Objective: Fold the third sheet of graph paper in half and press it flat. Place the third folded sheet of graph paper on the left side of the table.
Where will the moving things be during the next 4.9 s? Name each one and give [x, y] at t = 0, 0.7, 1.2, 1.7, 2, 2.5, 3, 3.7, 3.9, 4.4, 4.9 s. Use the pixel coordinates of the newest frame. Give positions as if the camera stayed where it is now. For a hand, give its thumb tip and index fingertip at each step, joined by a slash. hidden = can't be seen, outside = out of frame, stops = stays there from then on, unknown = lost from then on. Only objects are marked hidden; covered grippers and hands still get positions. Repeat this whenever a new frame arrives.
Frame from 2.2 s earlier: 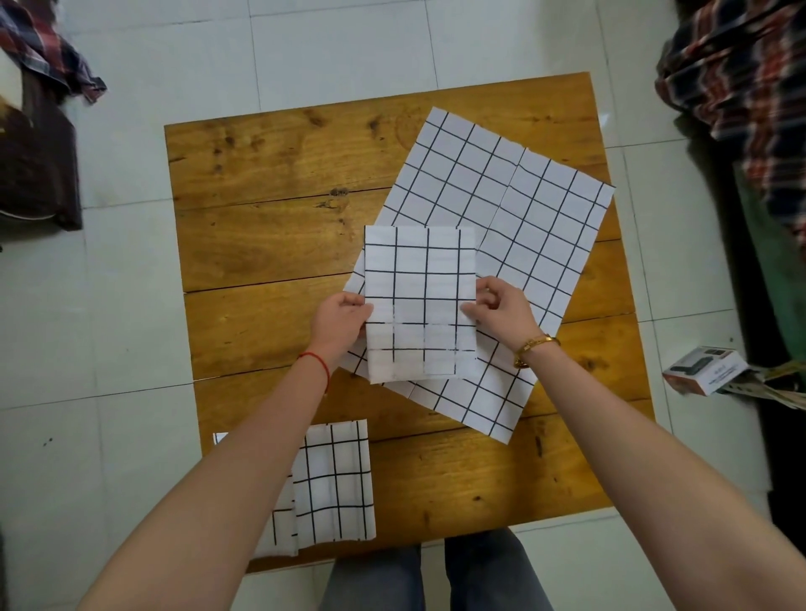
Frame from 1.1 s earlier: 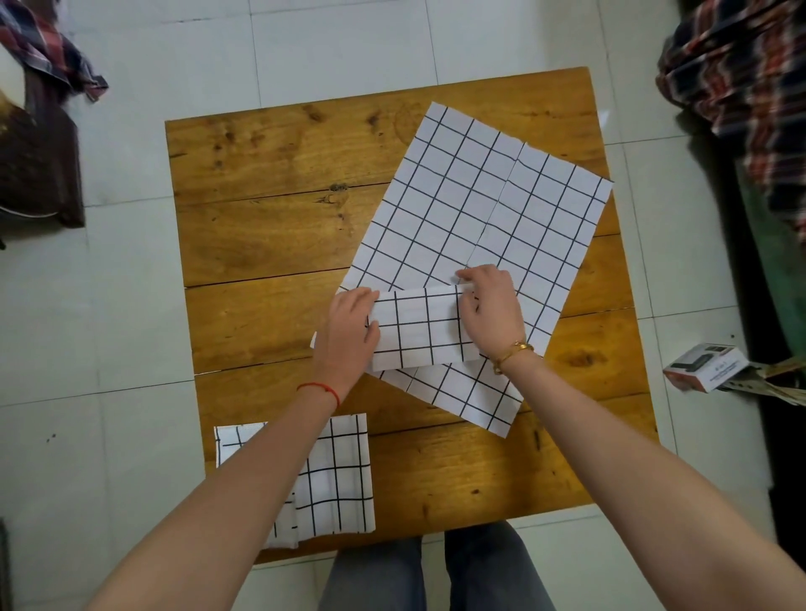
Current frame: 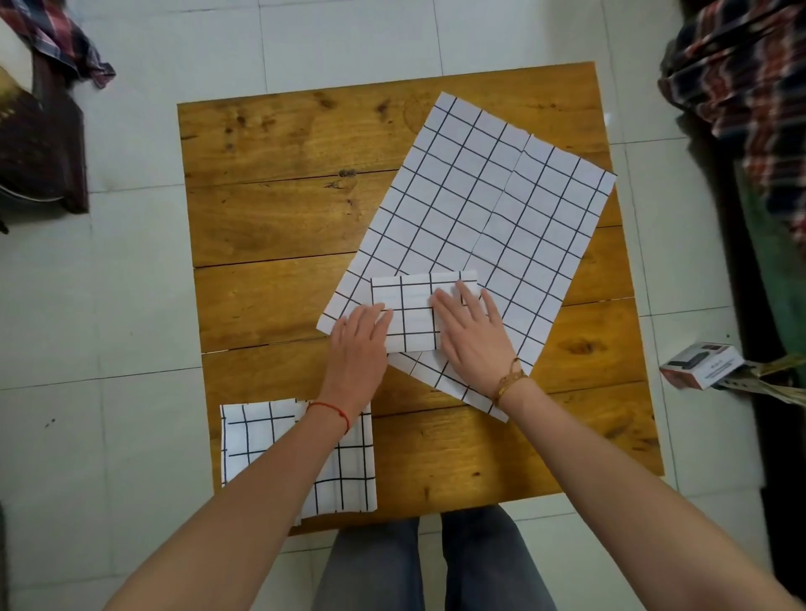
white grid-patterned sheet: [424, 312] [424, 312] [424, 312] [427, 313] [415, 299] [419, 395] [418, 449] [412, 450] stops
left hand: [376, 348]/[386, 311] [367, 385]/[379, 344] [382, 345]/[365, 342] [386, 337]/[379, 338] [384, 319]/[368, 313] [390, 400]/[374, 384] [385, 445]/[375, 431] [360, 401]/[359, 391] [358, 361]/[363, 346] [372, 361]/[382, 343] [392, 301]/[390, 300]
right hand: [444, 331]/[439, 300] [476, 374]/[472, 346] [452, 279]/[451, 276] [438, 273]/[436, 267] [453, 280]/[451, 278] [452, 393]/[454, 389] [451, 447]/[458, 457] [477, 394]/[480, 386] [480, 397]/[484, 378] [481, 376]/[482, 377] [505, 317]/[510, 305]

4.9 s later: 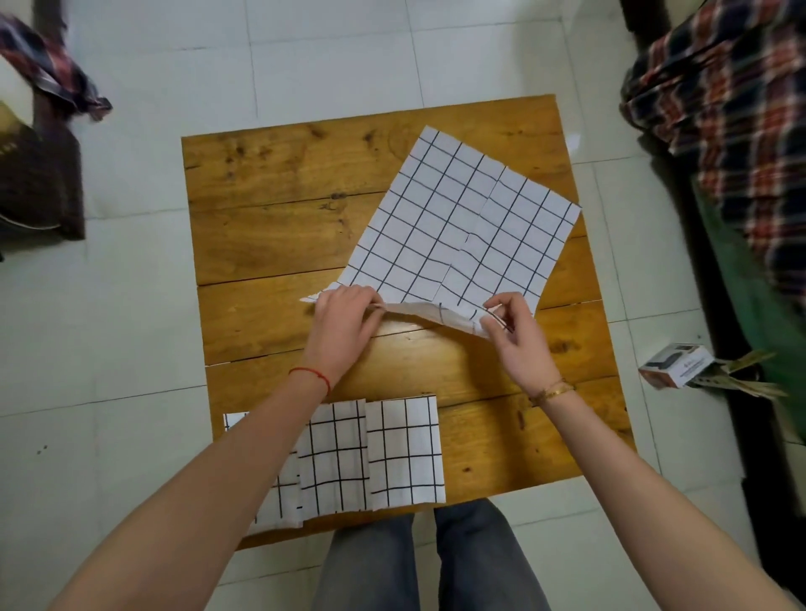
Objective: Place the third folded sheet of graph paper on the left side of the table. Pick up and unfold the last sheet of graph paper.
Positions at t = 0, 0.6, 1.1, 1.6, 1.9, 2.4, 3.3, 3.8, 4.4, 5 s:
white grid-patterned sheet: [461, 247] [456, 236] [461, 181] [443, 131] [445, 156] [441, 227] [410, 253] [408, 247] [410, 265] [411, 270]
left hand: [382, 308]/[380, 307] [365, 220]/[361, 216] [263, 16]/[250, 5] unknown
right hand: [484, 318]/[487, 307] [581, 208]/[599, 246] outside unknown

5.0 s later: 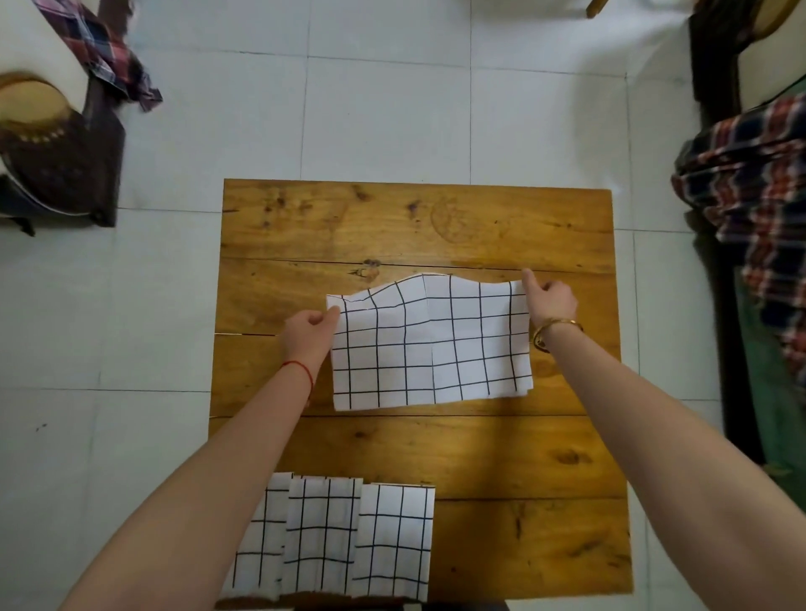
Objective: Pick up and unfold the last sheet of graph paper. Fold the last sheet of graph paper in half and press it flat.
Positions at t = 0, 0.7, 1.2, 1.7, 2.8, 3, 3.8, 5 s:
white grid-patterned sheet: [431, 341] [431, 328] [428, 329] [431, 327] [433, 330] [433, 330] [424, 329] [454, 327]
left hand: [336, 306]/[336, 323] [333, 298]/[318, 282] [371, 318]/[352, 277] [372, 318]/[353, 277] [354, 342]/[337, 350] [356, 339]/[343, 345] [373, 324]/[366, 324] [411, 344]/[413, 302]
right hand: [525, 270]/[531, 295] [533, 273]/[547, 263] [376, 306]/[375, 275] [432, 299]/[437, 267] [431, 356]/[434, 312] [431, 355]/[435, 312] [417, 352]/[422, 311] [493, 318]/[494, 330]

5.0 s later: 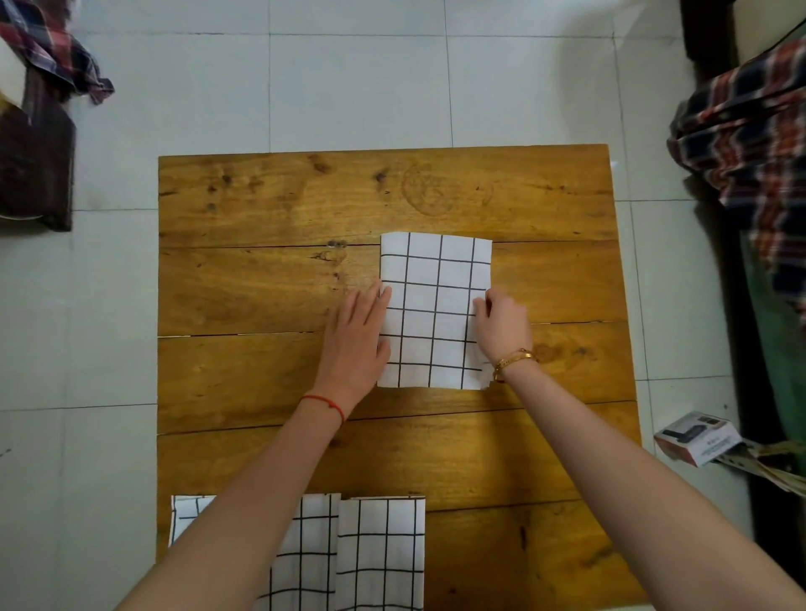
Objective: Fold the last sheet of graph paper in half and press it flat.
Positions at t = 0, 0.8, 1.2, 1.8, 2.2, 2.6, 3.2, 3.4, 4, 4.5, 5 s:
white grid-patterned sheet: [436, 310] [438, 310] [439, 308] [439, 308] [439, 308] [439, 308] [443, 307] [443, 309] [431, 315] [435, 306] [435, 329]
left hand: [386, 334]/[385, 284] [393, 302]/[391, 248] [400, 299]/[392, 240] [394, 303]/[390, 261] [373, 377]/[382, 339] [373, 389]/[382, 363] [388, 305]/[380, 303] [392, 303]/[379, 297] [385, 312]/[377, 295] [384, 299]/[381, 288] [389, 310]/[374, 291]
right hand: [481, 297]/[482, 311] [423, 287]/[422, 249] [421, 284]/[423, 246] [423, 294]/[417, 265] [422, 300]/[414, 261] [439, 290]/[433, 250] [480, 289]/[494, 304] [478, 294]/[494, 305] [472, 318]/[475, 303] [480, 299]/[482, 284] [485, 291]/[492, 303]

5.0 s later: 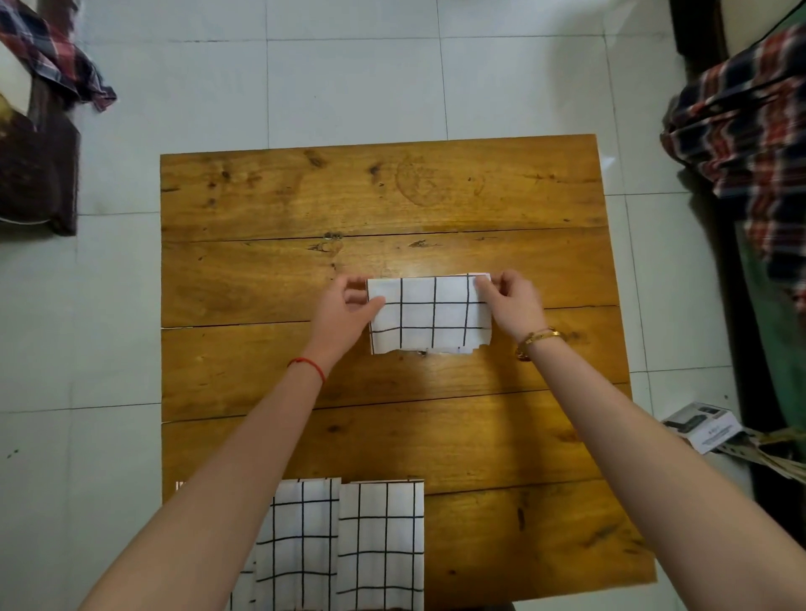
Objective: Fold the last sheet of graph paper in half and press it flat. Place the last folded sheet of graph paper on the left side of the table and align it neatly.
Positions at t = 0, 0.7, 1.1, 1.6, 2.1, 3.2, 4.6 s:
white grid-patterned sheet: [429, 314] [426, 312] [424, 311] [424, 311] [424, 311] [441, 355] [466, 542]
left hand: [384, 296]/[370, 279] [381, 330]/[373, 279] [377, 330]/[375, 283] [364, 385]/[371, 338] [374, 352]/[358, 335] [407, 366]/[398, 354] [436, 594]/[429, 544]
right hand: [478, 276]/[484, 288] [411, 321]/[407, 286] [466, 310]/[469, 275] [419, 371]/[412, 340] [464, 311]/[461, 302] [466, 351]/[478, 347] [500, 549]/[499, 538]

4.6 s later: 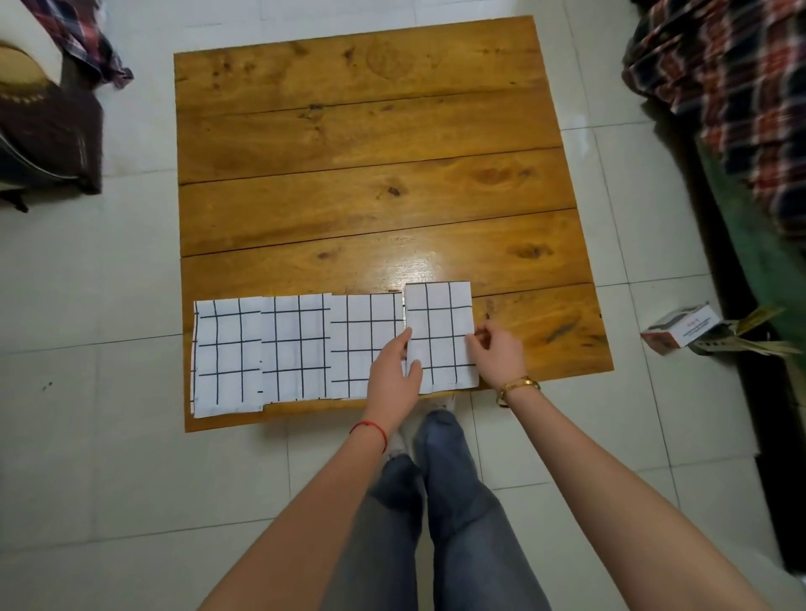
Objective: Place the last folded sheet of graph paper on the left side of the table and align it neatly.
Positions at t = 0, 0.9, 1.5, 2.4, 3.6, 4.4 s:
left hand: [415, 359]/[408, 327] [398, 383]/[391, 348] [335, 383]/[326, 350] [271, 385]/[260, 352] [197, 390]/[191, 356] [193, 393]/[194, 355]
right hand: [470, 334]/[471, 332] [469, 366]/[473, 334] [406, 368]/[406, 337] [328, 372]/[331, 343] [253, 371]/[251, 347] [252, 372]/[263, 343]

